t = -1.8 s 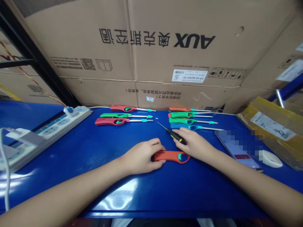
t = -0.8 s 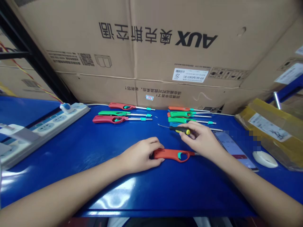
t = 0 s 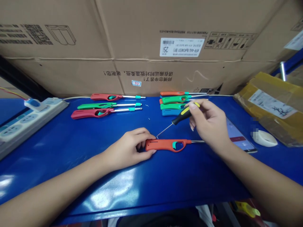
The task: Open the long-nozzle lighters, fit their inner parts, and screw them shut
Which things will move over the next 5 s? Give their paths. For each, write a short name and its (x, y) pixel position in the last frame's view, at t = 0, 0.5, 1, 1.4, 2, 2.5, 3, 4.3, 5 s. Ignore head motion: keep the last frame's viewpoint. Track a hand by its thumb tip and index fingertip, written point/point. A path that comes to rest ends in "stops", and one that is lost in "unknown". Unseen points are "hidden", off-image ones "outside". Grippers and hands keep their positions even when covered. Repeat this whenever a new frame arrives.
black and yellow screwdriver: (181, 117) (181, 116) (179, 116) (178, 120) (168, 129) (170, 132) (169, 136) (182, 131) (179, 135)
left hand: (153, 151)/(159, 142) (158, 148)/(157, 141) (153, 138)/(154, 139) (151, 139)/(153, 140) (159, 154)/(160, 145) (158, 164)/(162, 146) (159, 163)/(163, 148) (158, 151)/(160, 150) (157, 152)/(158, 152)
right hand: (189, 104)/(187, 108) (193, 98)/(192, 110) (192, 101)/(190, 111) (191, 107)/(189, 111) (169, 121)/(171, 114) (171, 123)/(173, 117) (170, 133)/(171, 124) (189, 120)/(193, 118) (185, 128)/(190, 123)

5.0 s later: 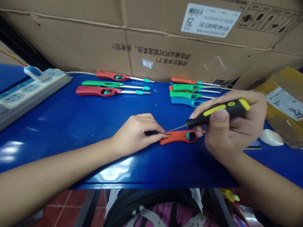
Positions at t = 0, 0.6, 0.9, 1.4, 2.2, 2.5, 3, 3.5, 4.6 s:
black and yellow screwdriver: (205, 118) (202, 124) (200, 123) (194, 121) (197, 122) (200, 117) (201, 117) (203, 106) (197, 109)
orange long-nozzle lighter: (182, 136) (180, 137) (180, 137) (178, 137) (179, 136) (179, 136) (169, 136) (179, 135) (170, 135)
left hand: (167, 136)/(167, 137) (170, 149)/(172, 134) (169, 148)/(171, 132) (168, 148)/(171, 133) (167, 147)/(171, 134) (167, 147)/(173, 133) (164, 143)/(172, 134) (167, 145)/(171, 131) (167, 144)/(172, 130)
right hand: (214, 111)/(220, 106) (203, 120)/(208, 111) (198, 122)/(205, 113) (188, 128)/(206, 95) (187, 125)/(195, 104) (212, 127)/(200, 102) (197, 123)/(191, 105) (206, 117)/(196, 88) (205, 117)/(188, 97)

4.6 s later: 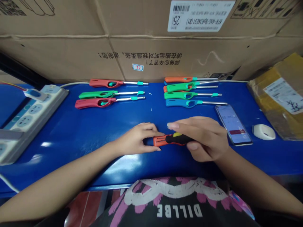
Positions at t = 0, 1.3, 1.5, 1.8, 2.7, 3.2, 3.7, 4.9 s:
black and yellow screwdriver: (175, 139) (171, 137) (169, 139) (169, 141) (167, 136) (169, 133) (166, 134) (166, 138)
left hand: (161, 151)/(165, 137) (161, 150)/(165, 139) (161, 150)/(165, 138) (161, 150)/(162, 142) (159, 148)/(166, 138) (160, 148)/(165, 137) (162, 148)/(164, 137) (160, 143)/(161, 140)
right hand: (183, 145)/(167, 130) (176, 142)/(163, 129) (173, 148)/(162, 133) (174, 151)/(166, 140) (178, 145)/(171, 138) (177, 143)/(169, 130) (170, 142)/(156, 121) (165, 146)/(163, 135)

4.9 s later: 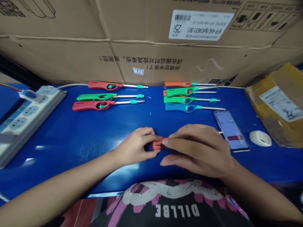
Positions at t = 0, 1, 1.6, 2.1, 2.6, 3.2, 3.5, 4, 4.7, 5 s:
black and yellow screwdriver: (167, 147) (167, 150) (171, 146) (170, 151) (171, 151) (168, 149) (171, 154) (173, 142) (171, 121) (170, 121)
orange long-nozzle lighter: (160, 144) (156, 145) (161, 143) (157, 145) (156, 145) (156, 145) (156, 145) (160, 142) (150, 136) (146, 128)
left hand: (159, 149)/(160, 145) (159, 148)/(159, 146) (160, 149)/(161, 144) (159, 149)/(160, 144) (159, 149)/(160, 143) (159, 148)/(161, 143) (158, 148)/(157, 145) (157, 148)/(161, 141) (145, 139)/(140, 135) (140, 132)/(134, 130)
right hand: (165, 155)/(164, 143) (172, 158)/(157, 145) (165, 152)/(164, 141) (167, 163)/(161, 144) (174, 166)/(160, 144) (176, 158)/(157, 142) (174, 163)/(156, 145) (168, 150)/(171, 138) (178, 125)/(175, 122) (191, 121)/(190, 118)

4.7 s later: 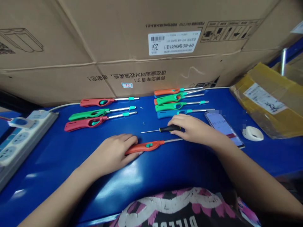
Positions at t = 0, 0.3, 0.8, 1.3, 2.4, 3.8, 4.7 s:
orange long-nozzle lighter: (145, 147) (140, 140) (139, 138) (146, 139) (148, 145) (175, 104) (174, 105)
red long-nozzle lighter: (88, 124) (88, 124) (88, 124) (88, 124) (88, 124) (88, 124) (75, 125)
left hand: (140, 151)/(136, 147) (134, 145)/(129, 144) (128, 141)/(127, 139) (140, 145)/(132, 153) (143, 152)/(137, 156) (172, 108)/(169, 105) (117, 118)/(123, 115)
right hand: (172, 132)/(168, 129) (182, 126)/(182, 124) (182, 134)/(183, 137) (171, 134)/(167, 131) (173, 140)/(168, 142) (175, 129)/(170, 129) (187, 125)/(178, 122)

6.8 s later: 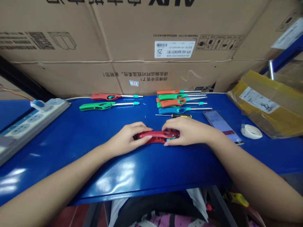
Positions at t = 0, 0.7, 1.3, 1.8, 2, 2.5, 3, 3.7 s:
red long-nozzle lighter: (159, 137) (155, 141) (153, 140) (154, 140) (154, 140) (154, 140) (155, 141) (156, 140)
red lighter shell half: (158, 134) (152, 128) (152, 131) (147, 125) (141, 116) (159, 158) stops
metal lighter nozzle with teal collar: hidden hidden (195, 153) (193, 152) (192, 150) (178, 135) (169, 133) (201, 133)
left hand: (150, 139)/(155, 132) (146, 125)/(148, 128) (147, 127)/(148, 131) (140, 122)/(140, 126) (129, 118)/(130, 119) (144, 153)/(150, 158) (150, 141)/(149, 139) (152, 139)/(153, 136)
right hand: (166, 146)/(164, 134) (162, 130)/(162, 126) (161, 132)/(161, 131) (162, 129)/(160, 128) (166, 128)/(167, 125) (185, 135)/(185, 138) (169, 132)/(168, 129) (160, 136)/(162, 137)

